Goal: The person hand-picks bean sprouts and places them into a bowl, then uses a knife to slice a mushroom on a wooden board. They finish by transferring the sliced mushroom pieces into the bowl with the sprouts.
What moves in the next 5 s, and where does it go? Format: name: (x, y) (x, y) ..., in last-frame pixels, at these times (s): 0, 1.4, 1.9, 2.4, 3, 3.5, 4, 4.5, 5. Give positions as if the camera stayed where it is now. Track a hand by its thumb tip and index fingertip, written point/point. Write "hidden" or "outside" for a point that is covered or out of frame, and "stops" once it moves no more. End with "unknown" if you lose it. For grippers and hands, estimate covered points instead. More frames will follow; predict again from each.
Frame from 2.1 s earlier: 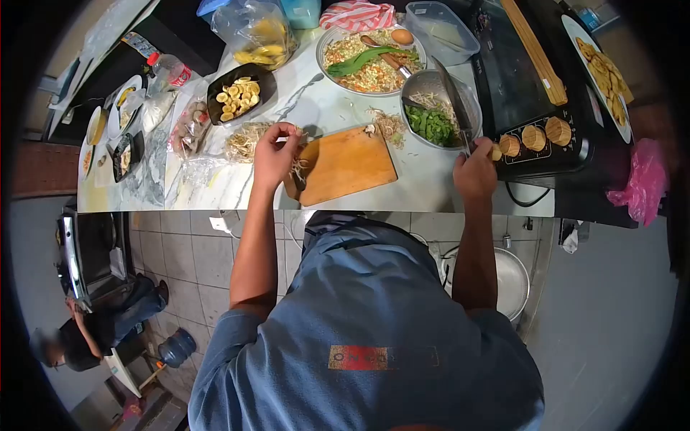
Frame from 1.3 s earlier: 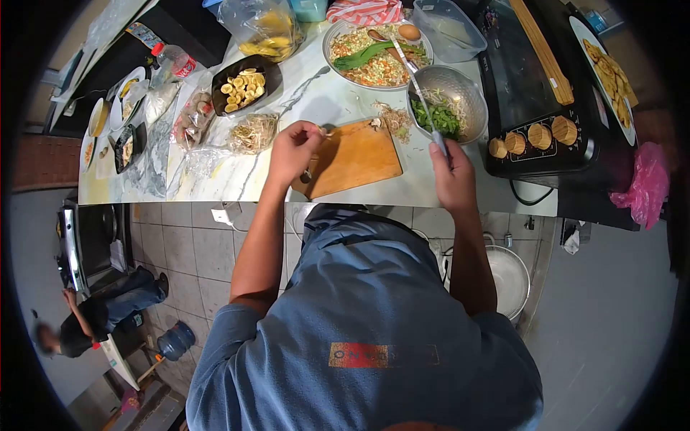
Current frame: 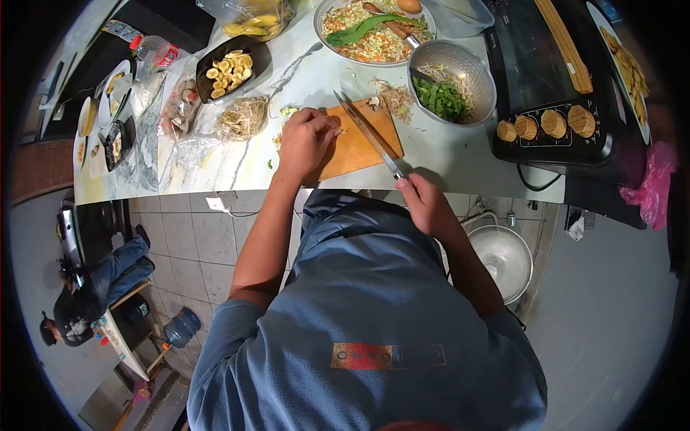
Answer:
long kitchen knife: (376, 145) (373, 151) (403, 154) (414, 153) (434, 180) (448, 193) (402, 159) (367, 138) (371, 138)
bean sprout: (339, 129) (342, 128) (342, 128) (350, 115) (423, 82) hidden hidden hidden hidden
left hand: (337, 133)/(331, 125) (341, 131)/(337, 124) (341, 130)/(337, 123) (344, 118)/(338, 113) (417, 82)/(413, 72) (451, 67)/(457, 56) (318, 74)/(312, 67) (271, 125)/(273, 113) (274, 124)/(272, 114)
right hand: (400, 182)/(405, 193) (393, 189)/(402, 192) (424, 199)/(430, 203) (430, 199)/(434, 204) (443, 230)/(445, 236) (451, 241)/(452, 246) (421, 209)/(422, 212) (385, 188)/(392, 196) (392, 190)/(396, 196)

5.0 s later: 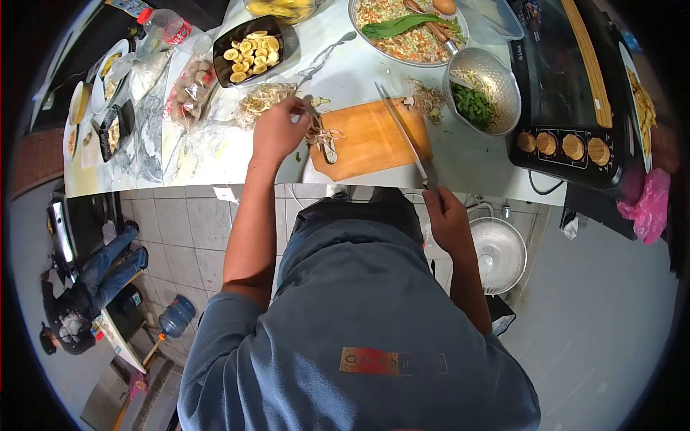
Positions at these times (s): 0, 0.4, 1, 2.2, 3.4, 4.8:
long kitchen knife: (406, 139) (413, 133) (402, 118) (407, 124) (410, 136) (418, 137)
left hand: (305, 115)/(301, 104) (313, 108)/(308, 101) (320, 111)/(320, 105) (362, 112)/(362, 98) (360, 121)/(354, 112) (357, 119)/(355, 109)
right hand: (426, 193)/(426, 197) (445, 175)/(448, 182) (428, 164)/(427, 168) (426, 175)/(428, 180) (431, 183)/(428, 187) (456, 181)/(454, 179)

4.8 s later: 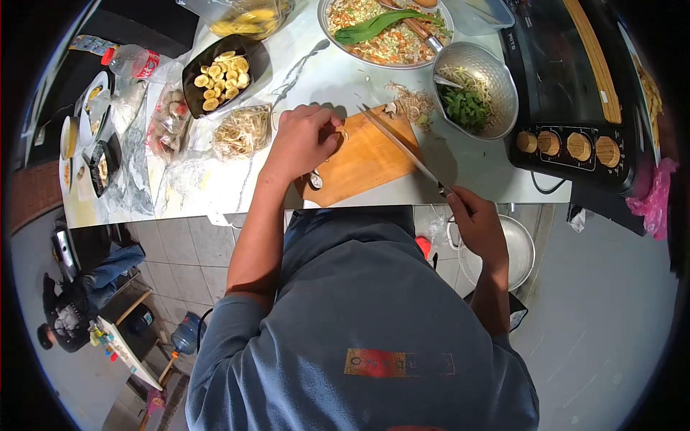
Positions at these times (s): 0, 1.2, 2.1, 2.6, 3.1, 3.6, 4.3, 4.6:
long kitchen knife: (405, 150) (402, 147) (375, 169) (368, 170) (373, 168) (384, 154) (451, 174) (449, 177)
left hand: (337, 137)/(333, 127) (342, 136)/(341, 130) (329, 140)/(325, 137) (327, 145)/(323, 139) (326, 145)/(322, 138) (313, 134)/(311, 129) (409, 106)/(396, 99) (397, 97)/(395, 94)
right hand: (450, 196)/(449, 192) (444, 194)/(443, 189) (417, 211)/(415, 211) (412, 212)/(412, 210) (414, 211)/(415, 209) (425, 200)/(425, 198) (471, 232)/(465, 227) (468, 233)/(463, 230)

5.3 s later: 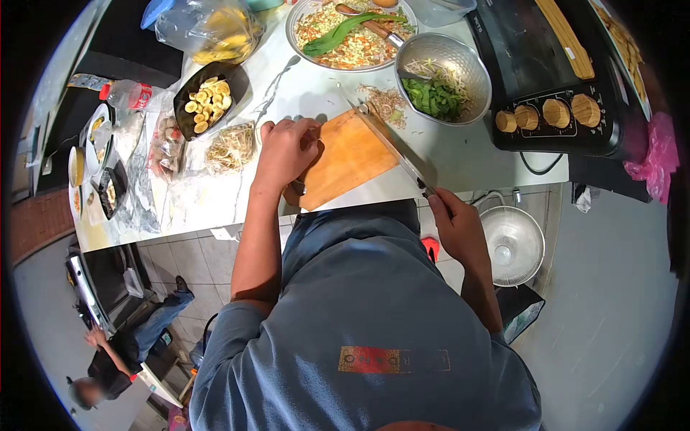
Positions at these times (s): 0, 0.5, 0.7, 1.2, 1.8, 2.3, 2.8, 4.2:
long kitchen knife: (394, 151) (429, 176) (437, 181) (424, 174) (432, 173) (454, 183) (425, 163) (353, 152)
left hand: (315, 144)/(316, 128) (382, 86)/(388, 57) (413, 62)/(420, 39) (365, 108)/(368, 93) (372, 92)/(377, 74) (439, 50)/(442, 35) (326, 69)/(319, 61) (271, 173)/(267, 168)
right hand: (432, 197)/(432, 194) (458, 230)/(454, 226) (462, 238)/(458, 233) (454, 227)/(450, 223) (459, 231)/(456, 225) (478, 238)/(472, 233) (471, 201)/(465, 200) (401, 183)/(400, 182)

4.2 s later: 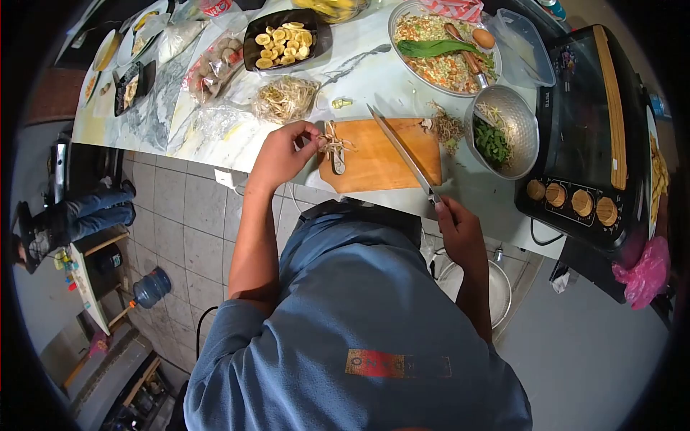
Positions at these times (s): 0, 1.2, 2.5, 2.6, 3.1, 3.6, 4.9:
long kitchen knife: (406, 157) (431, 169) (415, 178) (416, 178) (426, 180) (462, 190) (409, 166)
bean sprout: (325, 138) (386, 137) (387, 137) (387, 137) (384, 138) (426, 123) hidden
left hand: (321, 141)/(317, 134) (388, 127)/(385, 116) (381, 139)/(380, 135) (382, 138)/(379, 135) (382, 139)/(379, 133) (418, 123)/(418, 116) (341, 116)/(340, 108)
right hand: (439, 204)/(435, 202) (452, 220)/(449, 217) (441, 230)/(440, 227) (442, 229)/(441, 227) (445, 231)/(444, 228) (471, 246)/(468, 241) (442, 215)/(438, 211)

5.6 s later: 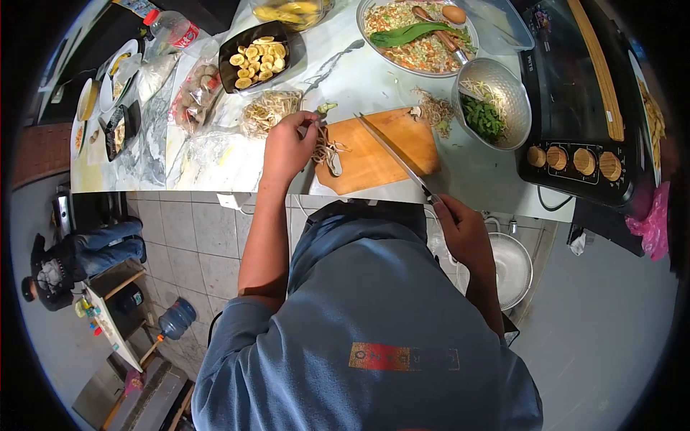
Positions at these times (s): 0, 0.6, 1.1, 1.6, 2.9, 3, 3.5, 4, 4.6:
long kitchen knife: (397, 159) (410, 157) (425, 159) (410, 167) (460, 171) (465, 174) (471, 198) (450, 174) (406, 157)
bean sprout: (322, 128) (345, 134) (377, 130) (380, 132) (397, 119) (416, 108) (490, 80) hidden hidden
left hand: (315, 125)/(313, 120) (343, 121)/(342, 123) (374, 123)/(372, 115) (376, 134)/(372, 127) (389, 124)/(384, 117) (408, 111)/(402, 105) (490, 82)/(487, 72) (408, 67)/(398, 62) (316, 131)/(317, 119)
right hand: (437, 204)/(437, 202) (446, 205)/(443, 201) (456, 206)/(456, 202) (442, 213)/(440, 212) (474, 217)/(475, 210) (474, 223)/(474, 215) (483, 250)/(485, 239) (474, 223)/(477, 209) (443, 196)/(446, 186)

